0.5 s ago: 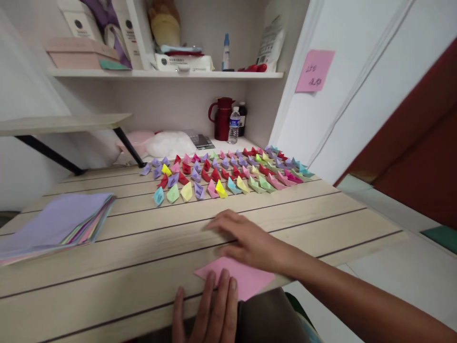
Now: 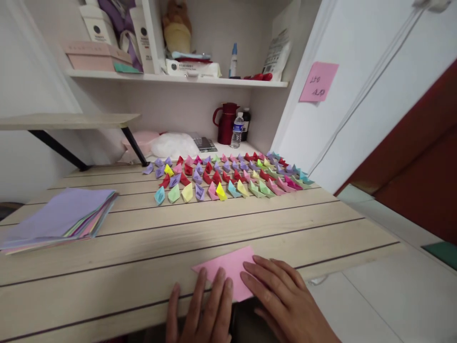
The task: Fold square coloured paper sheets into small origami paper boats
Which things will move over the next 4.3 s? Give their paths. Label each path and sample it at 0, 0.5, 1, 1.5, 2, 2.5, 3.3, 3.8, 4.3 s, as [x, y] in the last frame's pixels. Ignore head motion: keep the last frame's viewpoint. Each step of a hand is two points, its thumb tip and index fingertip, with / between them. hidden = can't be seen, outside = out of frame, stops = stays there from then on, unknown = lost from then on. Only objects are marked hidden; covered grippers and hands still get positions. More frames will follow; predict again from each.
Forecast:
right hand: [260, 295]/[241, 279] [251, 283]/[247, 279] [246, 289]/[247, 274] [240, 274]/[243, 268] [232, 264]/[242, 262] [241, 287]/[236, 270] [235, 271]/[241, 270] [237, 262]/[243, 257] [236, 263]/[240, 256]

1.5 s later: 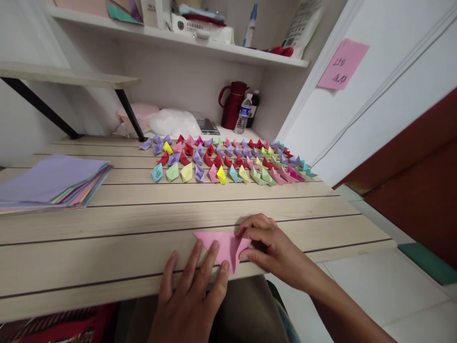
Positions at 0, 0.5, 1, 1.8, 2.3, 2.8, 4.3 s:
left hand: [218, 291]/[227, 268] [203, 289]/[227, 269] [214, 293]/[226, 268] [221, 298]/[229, 271] [216, 293]/[226, 274] [205, 288]/[229, 262] [204, 291]/[229, 262]
right hand: [236, 255]/[239, 250] [228, 245]/[238, 244] [236, 267]/[232, 251] [231, 252]/[237, 252] [233, 243]/[240, 240] [231, 244]/[236, 238] [233, 238]/[242, 240]

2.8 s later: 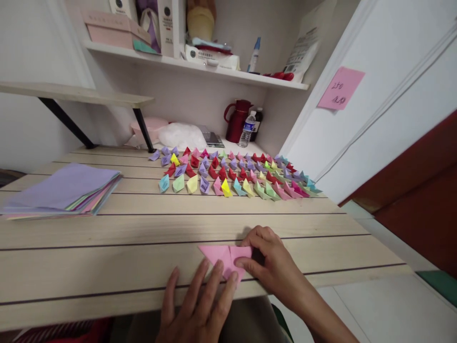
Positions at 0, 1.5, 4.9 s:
right hand: [235, 260]/[241, 254] [237, 253]/[247, 256] [225, 307]/[226, 254]

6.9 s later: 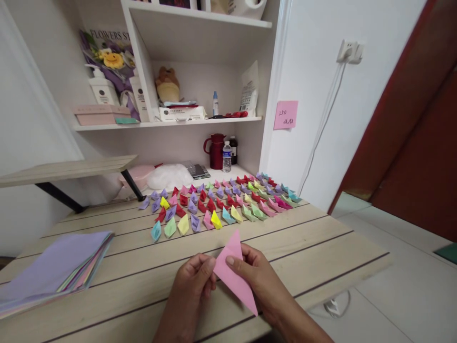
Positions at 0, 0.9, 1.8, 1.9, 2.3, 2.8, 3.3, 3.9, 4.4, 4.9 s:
pink origami paper sheet: [234, 273] [225, 276] [233, 280] [232, 281] [238, 276] [220, 282] [217, 292] [226, 300] [229, 310] [242, 322]
left hand: [215, 256]/[214, 272] [221, 262]/[225, 277] unknown
right hand: [226, 258]/[225, 260] [242, 250]/[223, 245] [238, 259]/[228, 241] [235, 266]/[228, 240] [225, 274]/[226, 256] [228, 282]/[228, 279] [228, 283]/[225, 279] [242, 294]/[221, 289] [246, 296]/[227, 281] [254, 305]/[240, 300]

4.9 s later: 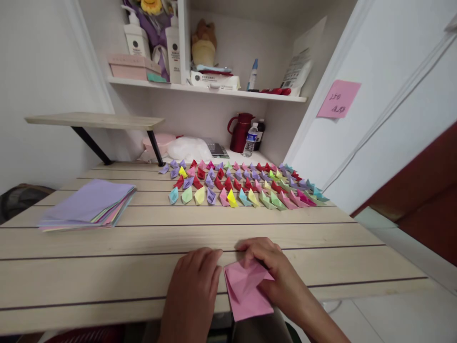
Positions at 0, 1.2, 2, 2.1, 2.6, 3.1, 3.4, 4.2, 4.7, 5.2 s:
pink origami paper sheet: [248, 289] [241, 283] [239, 284] [239, 284] [238, 284] [239, 281] [238, 280] [237, 283] [237, 285] [239, 286]
left hand: [214, 265]/[223, 254] [204, 279]/[226, 262] [202, 281]/[228, 257] [202, 281]/[227, 258] [198, 278]/[229, 255] [226, 291]/[231, 266] [238, 297]/[235, 280] [217, 270]/[220, 275] [216, 267]/[215, 272] [213, 268]/[211, 278]
right hand: [262, 278]/[249, 271] [254, 278]/[229, 257] [251, 271]/[233, 257] [252, 272]/[237, 266] [247, 277]/[236, 277] [251, 276]/[236, 274] [248, 270]/[245, 271] [242, 267]/[247, 274] [249, 264]/[244, 266] [249, 264]/[240, 265]

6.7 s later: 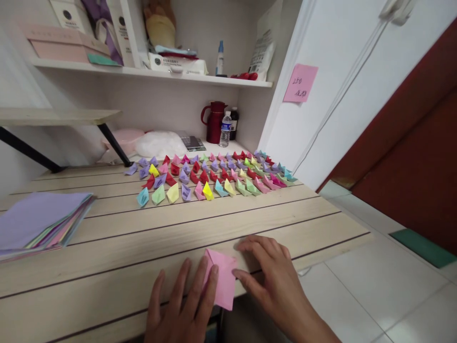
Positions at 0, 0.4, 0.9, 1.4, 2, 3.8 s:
pink origami paper sheet: [219, 278] [219, 277] [220, 275] [218, 275] [217, 277] [220, 288]
left hand: [195, 300]/[217, 273] [196, 300]/[221, 272] [203, 297]/[220, 271] [193, 302]/[220, 271] [190, 299]/[215, 263] [206, 280]/[201, 293]
right hand: [239, 268]/[237, 252] [238, 259]/[233, 255] [240, 253]/[231, 250] [231, 292]/[219, 268] [220, 311]/[217, 264] [278, 314]/[270, 282]

